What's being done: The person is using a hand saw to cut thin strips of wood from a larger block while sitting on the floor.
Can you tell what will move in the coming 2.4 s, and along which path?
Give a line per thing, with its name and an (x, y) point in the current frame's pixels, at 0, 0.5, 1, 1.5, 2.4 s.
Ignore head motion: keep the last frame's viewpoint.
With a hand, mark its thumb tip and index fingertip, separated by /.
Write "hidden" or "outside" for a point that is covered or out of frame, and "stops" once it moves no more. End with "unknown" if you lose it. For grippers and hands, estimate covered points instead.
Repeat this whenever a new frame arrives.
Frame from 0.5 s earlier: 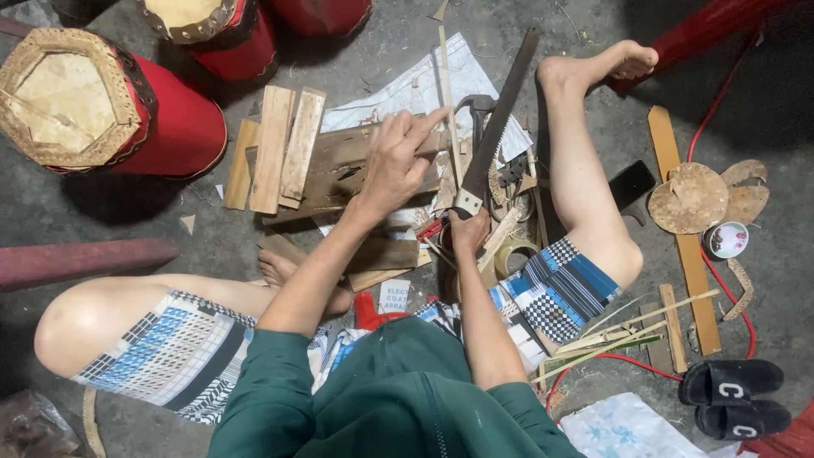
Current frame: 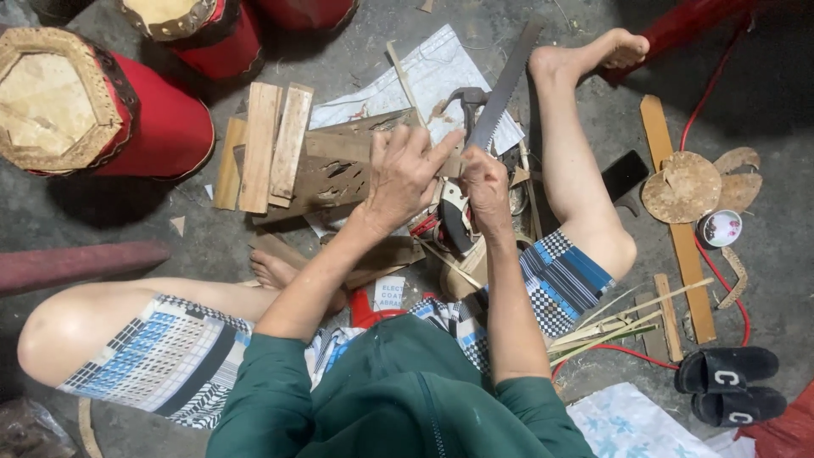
hand saw: (487, 127) (490, 130) (486, 125) (502, 113) (467, 124)
thin brown wood strip: (360, 148) (360, 148) (374, 130) (363, 125) (385, 123)
left hand: (435, 163)/(464, 127) (449, 176)/(462, 146) (403, 138)/(408, 118) (397, 113)/(408, 109) (380, 123)/(383, 106)
right hand: (474, 158)/(455, 178) (481, 151)/(468, 174) (443, 226)/(468, 206) (464, 191)/(487, 192) (518, 186)/(540, 172)

